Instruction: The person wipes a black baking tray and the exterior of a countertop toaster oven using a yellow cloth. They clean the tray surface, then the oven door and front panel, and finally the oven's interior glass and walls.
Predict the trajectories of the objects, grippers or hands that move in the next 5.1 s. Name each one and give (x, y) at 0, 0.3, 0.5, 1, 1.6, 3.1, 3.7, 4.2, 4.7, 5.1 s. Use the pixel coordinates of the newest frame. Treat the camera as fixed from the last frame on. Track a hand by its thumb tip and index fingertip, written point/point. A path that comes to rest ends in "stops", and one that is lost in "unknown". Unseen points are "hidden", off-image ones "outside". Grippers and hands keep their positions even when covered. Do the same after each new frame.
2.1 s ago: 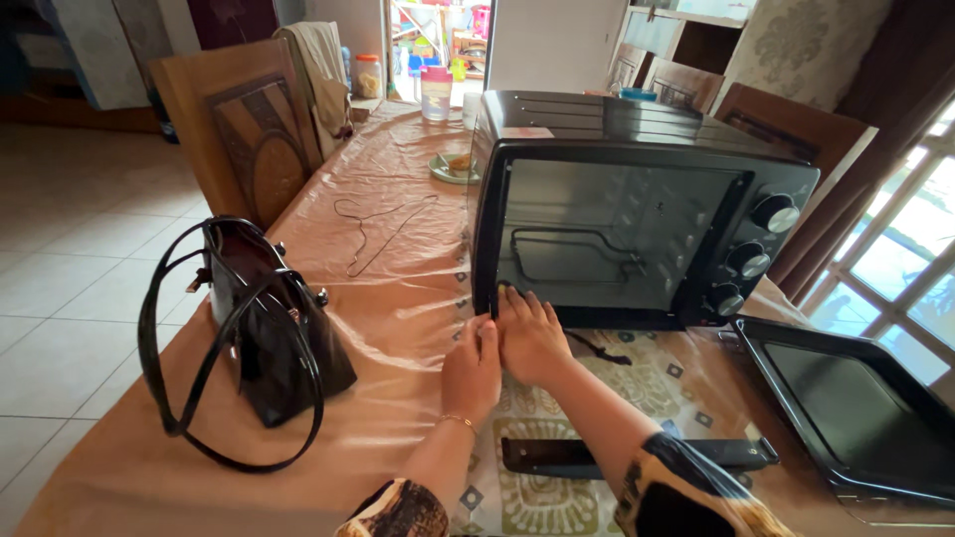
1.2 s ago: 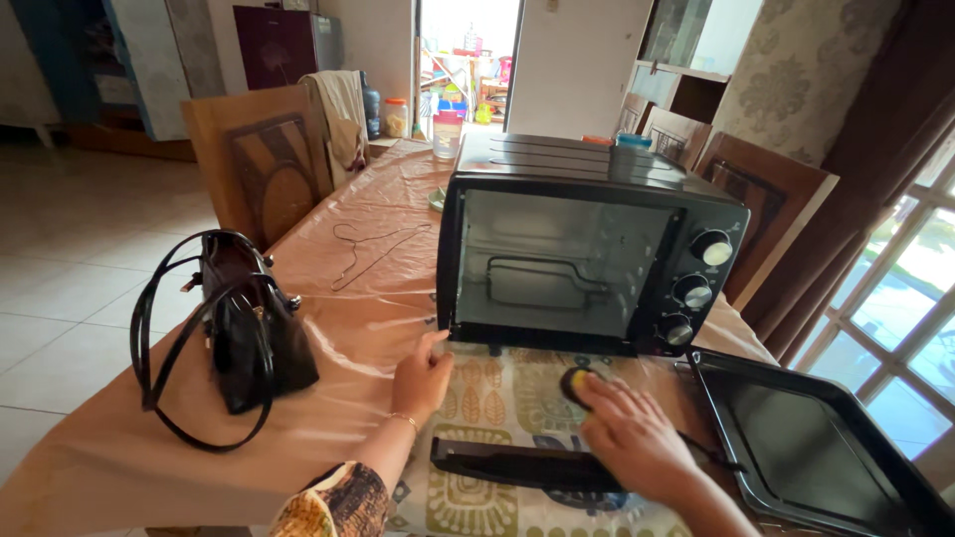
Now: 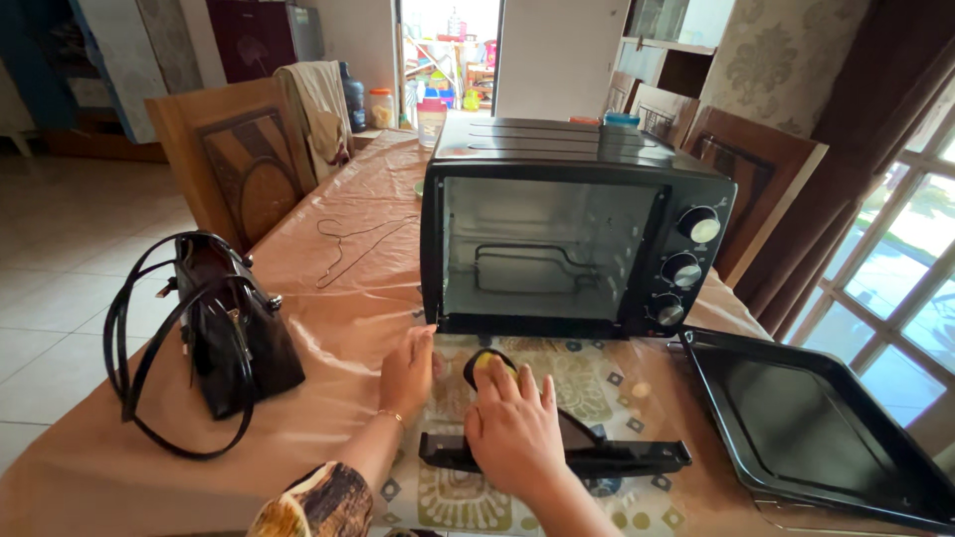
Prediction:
yellow cloth with black trim: (489, 367) (485, 316) (473, 305) (451, 390) (510, 316) (560, 311) (561, 337) (607, 357) (593, 308) (612, 346)
left hand: (426, 333)/(433, 327) (428, 331)/(434, 328) (427, 331)/(433, 329) (439, 343)/(436, 331) (443, 350)/(447, 345) stops
right hand: (474, 414)/(484, 370) (469, 354)/(487, 316) (461, 335)/(470, 303) (461, 437)/(448, 398) (505, 348)/(508, 315) (553, 339)/(557, 309) (561, 374)/(563, 336) (600, 393)/(604, 353) (585, 332)/(592, 306) (607, 380)/(614, 345)

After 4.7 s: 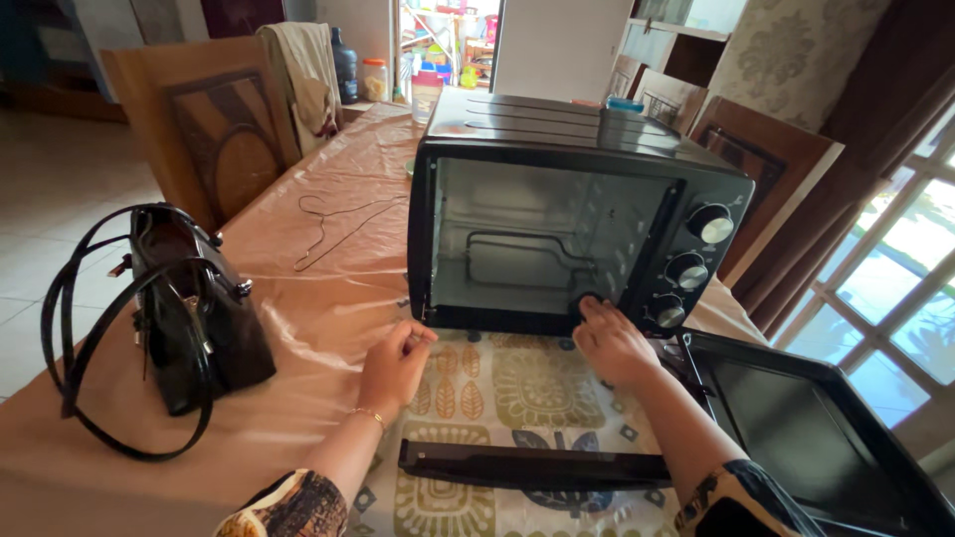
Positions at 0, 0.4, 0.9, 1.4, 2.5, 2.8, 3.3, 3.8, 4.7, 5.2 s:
yellow cloth with black trim: (586, 306) (605, 348) (617, 400) (568, 312) (596, 365) (528, 340) (545, 326) (538, 385) (451, 330) (444, 398)
left hand: (426, 343)/(429, 342) (428, 342)/(430, 342) (428, 346)/(434, 340) (428, 346)/(434, 340) (427, 345)/(419, 325) (426, 349)/(421, 328) (427, 350)/(424, 332) (426, 343)/(422, 327) (405, 322)/(425, 318) (412, 327)/(421, 318)
right hand: (577, 331)/(586, 303) (598, 383)/(607, 346) (615, 449)/(614, 402) (564, 344)/(565, 312) (581, 401)/(586, 370) (519, 376)/(524, 341) (533, 348)/(538, 320) (543, 431)/(542, 386) (444, 363)/(447, 328) (452, 447)/(443, 400)

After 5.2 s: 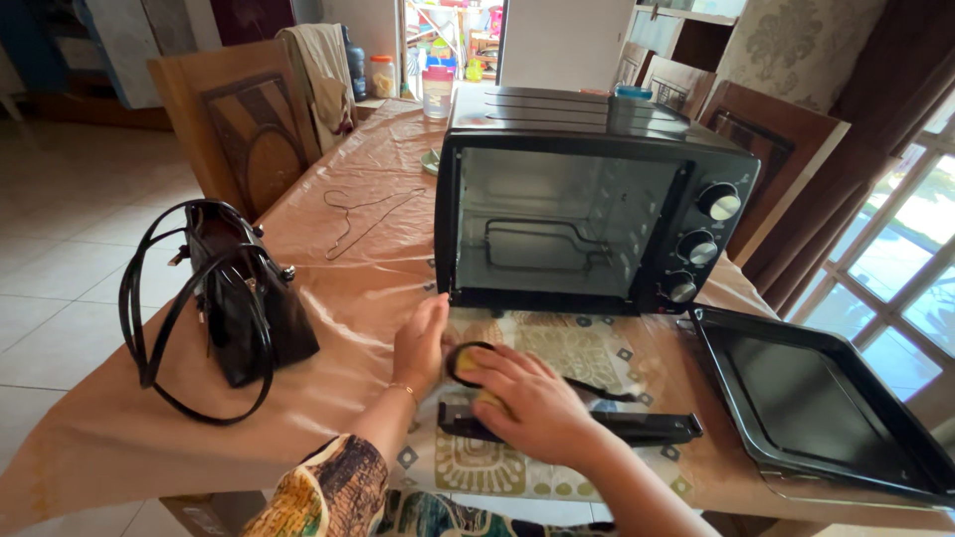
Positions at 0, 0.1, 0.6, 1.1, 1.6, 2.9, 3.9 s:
yellow cloth with black trim: (472, 365) (511, 368) (514, 356) (632, 342) (510, 324) (472, 287) (454, 288)
left hand: (437, 306)/(444, 299) (451, 313)/(448, 300) (454, 324)/(447, 303) (451, 325)/(451, 305) (455, 323)/(451, 303) (450, 305)/(441, 282) (430, 287)/(440, 284)
right hand: (480, 408)/(470, 368) (521, 411)/(515, 374) (512, 401)/(512, 364) (621, 369)/(629, 339) (510, 360)/(510, 326) (474, 312)/(469, 289) (465, 244)/(463, 239)

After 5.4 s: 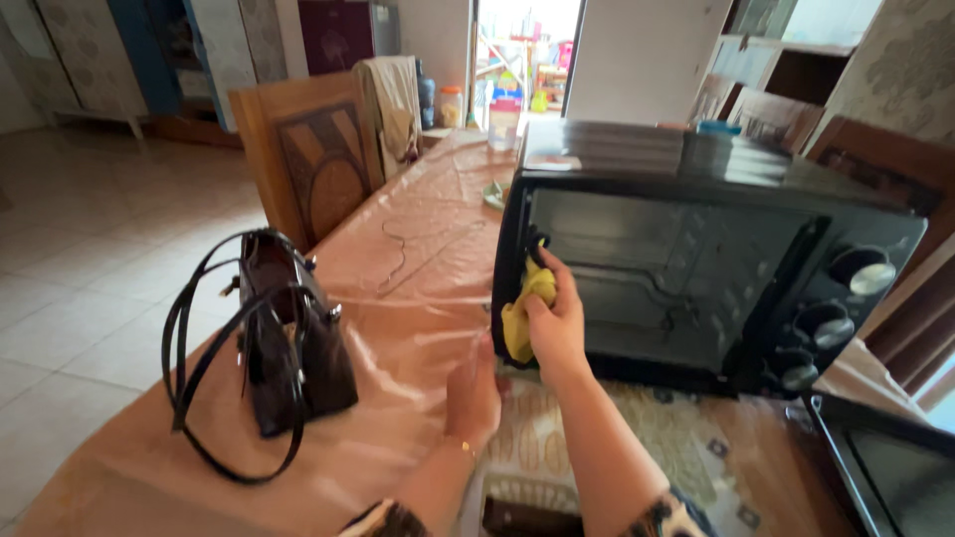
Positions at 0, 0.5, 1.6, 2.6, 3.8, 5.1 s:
yellow cloth with black trim: (524, 310) (520, 340) (521, 318) (518, 338) (514, 345) (517, 328)
left hand: (485, 341)/(502, 344) (485, 339)/(503, 344) (482, 339)/(495, 338) (482, 337)/(498, 344) (482, 337)/(494, 335) (489, 326)/(487, 327)
right hand: (528, 303)/(539, 259) (529, 311)/(536, 284) (536, 296)/(538, 276) (523, 306)/(535, 293) (512, 318)/(529, 297) (530, 290)/(536, 280)

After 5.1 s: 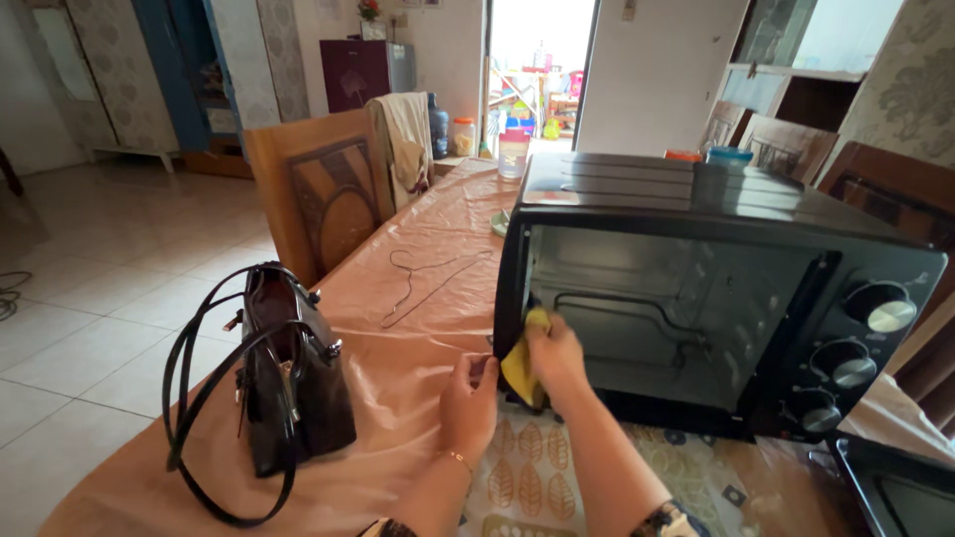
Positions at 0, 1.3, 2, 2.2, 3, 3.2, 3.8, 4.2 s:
yellow cloth with black trim: (522, 361) (524, 325) (524, 334) (521, 334) (523, 374) (533, 342) (526, 336) (528, 336)
left hand: (492, 359)/(491, 361) (473, 353)/(492, 361) stops
right hand: (536, 322)/(542, 311) (528, 315)/(539, 264) (533, 312)/(534, 267) (533, 320)/(537, 270) (525, 342)/(539, 326) (549, 318)/(550, 300) (540, 311)/(552, 301) (539, 309)/(545, 295)

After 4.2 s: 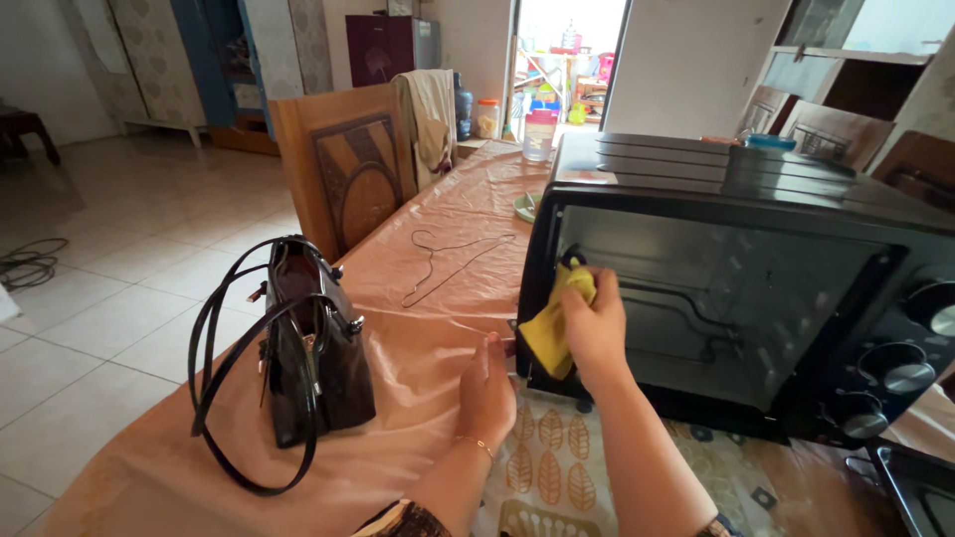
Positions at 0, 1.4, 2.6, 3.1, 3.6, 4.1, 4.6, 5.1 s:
yellow cloth with black trim: (554, 321) (557, 301) (552, 308) (543, 342) (551, 310) (548, 315) (544, 331) (553, 315)
right hand: (567, 294)/(572, 280) (570, 305)/(574, 250) (571, 309)/(571, 266) (558, 316)/(568, 292) (567, 283)/(570, 253) (567, 283)/(570, 253) (561, 298)/(566, 274) (567, 290)/(569, 252)

